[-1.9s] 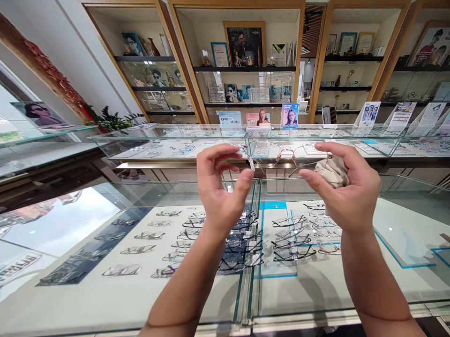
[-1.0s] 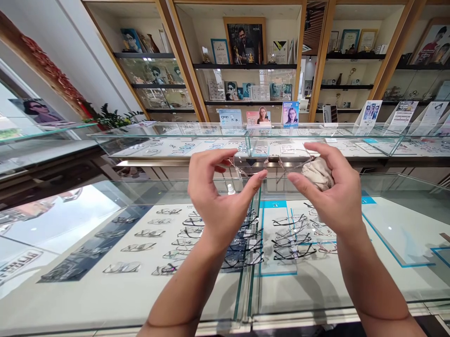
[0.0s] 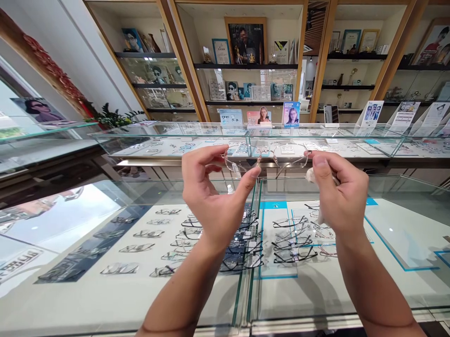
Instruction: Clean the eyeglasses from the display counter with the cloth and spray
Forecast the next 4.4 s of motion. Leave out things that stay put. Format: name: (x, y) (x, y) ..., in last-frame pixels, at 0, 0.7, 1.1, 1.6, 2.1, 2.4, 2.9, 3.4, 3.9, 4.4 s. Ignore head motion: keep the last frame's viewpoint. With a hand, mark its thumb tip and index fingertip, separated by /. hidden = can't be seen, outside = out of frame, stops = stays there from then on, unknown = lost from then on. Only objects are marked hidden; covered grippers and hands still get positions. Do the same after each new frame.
beige cleaning cloth: (318, 185) (315, 196) (312, 193) (306, 192) (305, 192) (306, 192) (307, 190) (305, 179) (306, 199) (307, 200)
left hand: (258, 168)/(229, 149) (264, 168)/(233, 148) (263, 168)/(236, 142) (260, 166)/(227, 142) (264, 166)/(231, 146) (265, 167)/(233, 147) (266, 167)/(237, 151) (263, 164)/(237, 142) (263, 166)/(229, 147) (265, 167)/(228, 148)
right hand: (315, 157)/(303, 158) (316, 149)/(302, 156) (314, 155)/(307, 147) (310, 154)/(302, 150) (308, 155)/(297, 153) (310, 153)/(297, 161) (308, 153)/(298, 165) (309, 158)/(302, 147) (308, 150)/(295, 149) (304, 149)/(291, 157)

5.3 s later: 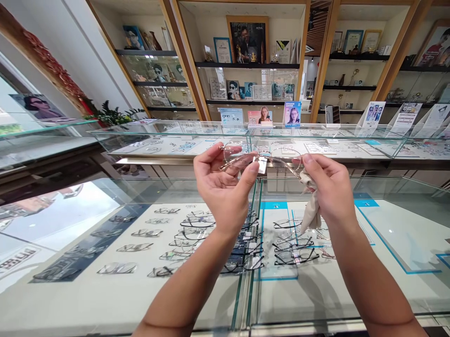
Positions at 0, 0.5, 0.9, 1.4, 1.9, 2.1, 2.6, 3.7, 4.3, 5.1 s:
rose-gold wire eyeglasses: (266, 157) (269, 156) (272, 156) (277, 157) (286, 186) (287, 191) (286, 192) (275, 188) (276, 207) (279, 217)
beige cleaning cloth: (310, 201) (312, 201) (313, 199) (313, 198) (311, 191) (312, 191) (324, 197) hidden hidden (357, 222)
left hand: (259, 164)/(226, 146) (256, 164)/(230, 144) (258, 164)/(233, 146) (258, 156)/(249, 151) (276, 173)/(274, 176) (278, 176)/(275, 179) (278, 176)/(283, 168) (208, 272)/(210, 281) (203, 265)/(202, 275) (206, 264)/(205, 273)
right hand: (302, 152)/(292, 163) (304, 152)/(293, 162) (306, 152)/(296, 162) (299, 160)/(291, 160) (283, 184)/(273, 168) (284, 183)/(274, 175) (293, 184)/(284, 180) (287, 185)/(285, 188) (282, 203)/(284, 198) (337, 191)/(329, 186)

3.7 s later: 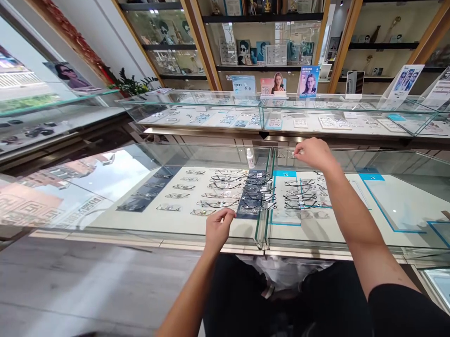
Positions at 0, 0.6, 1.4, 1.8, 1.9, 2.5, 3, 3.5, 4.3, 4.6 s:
rose-gold wire eyeglasses: (285, 154) (285, 174) (288, 180) (288, 180) (288, 180) (288, 180) (288, 180) hidden hidden hidden
beige cleaning cloth: hidden hidden (356, 187) (371, 194) (374, 196) (393, 205) (397, 208) (409, 227) stops
black thin-rimmed eyeglasses: (257, 205) (257, 205) (257, 205) (257, 205) (257, 205) (257, 205) (259, 201) (253, 192) (288, 165) (288, 167)
left hand: (232, 213)/(234, 220) (228, 209)/(228, 216) (230, 209)/(230, 215) (233, 208)/(234, 214) (235, 208)/(236, 214) (239, 209)/(241, 210) (257, 200)/(257, 201) (248, 190)/(246, 193) (284, 166)/(280, 169) (284, 171)/(280, 173)
right hand: (296, 154)/(295, 157) (291, 172)/(293, 168) (343, 161)/(337, 157) (388, 198)/(379, 197) (386, 198)/(379, 197) (397, 199)/(403, 199) (400, 199)/(404, 201) (372, 195)/(372, 198) (294, 170)/(298, 172) (294, 170)/(297, 167)

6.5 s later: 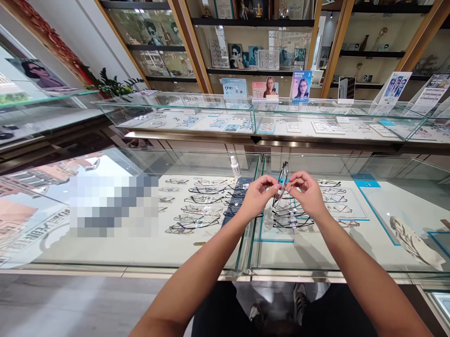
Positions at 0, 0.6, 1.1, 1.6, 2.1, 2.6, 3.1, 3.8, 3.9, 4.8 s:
black thin-rimmed eyeglasses: (281, 183) (281, 183) (281, 180) (287, 172) (290, 173) (272, 173) (279, 171) (288, 169) stops
left hand: (282, 185)/(276, 186) (281, 184)/(275, 185) (282, 185)/(279, 182) (283, 187)/(282, 181) (288, 194)/(286, 186) (279, 183)/(274, 177) (282, 188)/(278, 180) (277, 182)/(273, 173) (267, 174)/(261, 165) (252, 171)/(242, 162)
right hand: (285, 188)/(291, 181) (283, 185)/(290, 183) (280, 185)/(285, 188) (310, 167)/(313, 164) (293, 179)/(302, 162) (299, 182)/(296, 165) (276, 195)/(274, 179) (279, 190)/(276, 173) (281, 188)/(278, 172) (281, 186)/(279, 171)

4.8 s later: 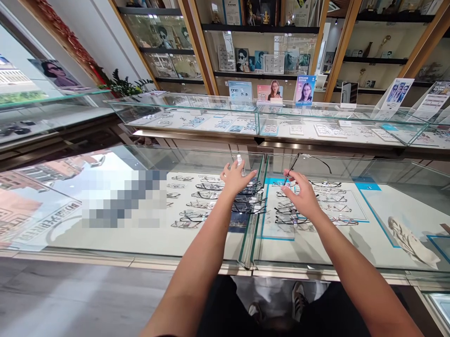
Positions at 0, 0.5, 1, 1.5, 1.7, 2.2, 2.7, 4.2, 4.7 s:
small white spray bottle: (240, 164) (232, 151) (246, 156) (259, 168) (260, 172) (262, 175) (265, 179) (245, 164) (243, 169)
left hand: (255, 170)/(245, 162) (247, 162)/(233, 143) (254, 163)/(236, 144) (263, 178)/(262, 166) (260, 167)/(265, 172) (255, 159)/(266, 175) (257, 166)/(268, 180) (252, 167)/(249, 164) (247, 174)/(245, 170)
right hand: (283, 186)/(282, 171) (285, 184)/(283, 170) (286, 184)/(284, 170) (287, 185)/(286, 175) (289, 185)/(285, 182) (291, 178)/(286, 181) (297, 178)/(290, 183) (296, 173)/(287, 177) (296, 172)/(288, 176)

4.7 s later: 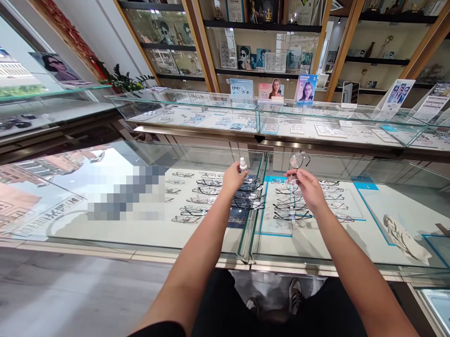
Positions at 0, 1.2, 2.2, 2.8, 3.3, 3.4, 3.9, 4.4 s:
beige cleaning cloth: (406, 241) (406, 241) (313, 245) (283, 258) (280, 268) (284, 266) (304, 298) (290, 285)
black thin-rimmed eyeglasses: (297, 170) outside (376, 284) (302, 255) (306, 260) (310, 260) (349, 272) (324, 240)
left hand: (246, 172)/(245, 167) (308, 204)/(313, 211) (311, 220)/(300, 230) (281, 225)/(276, 223) (277, 235)/(279, 221) (282, 247)/(273, 220) (279, 257)/(270, 238) (280, 264)/(278, 264)
right hand: (295, 170)/(287, 173) outside/(415, 320) (379, 291)/(363, 286) (305, 259)/(288, 258) (309, 266)/(294, 267) (316, 264)/(300, 266) (363, 290)/(335, 290) (325, 248)/(307, 247)

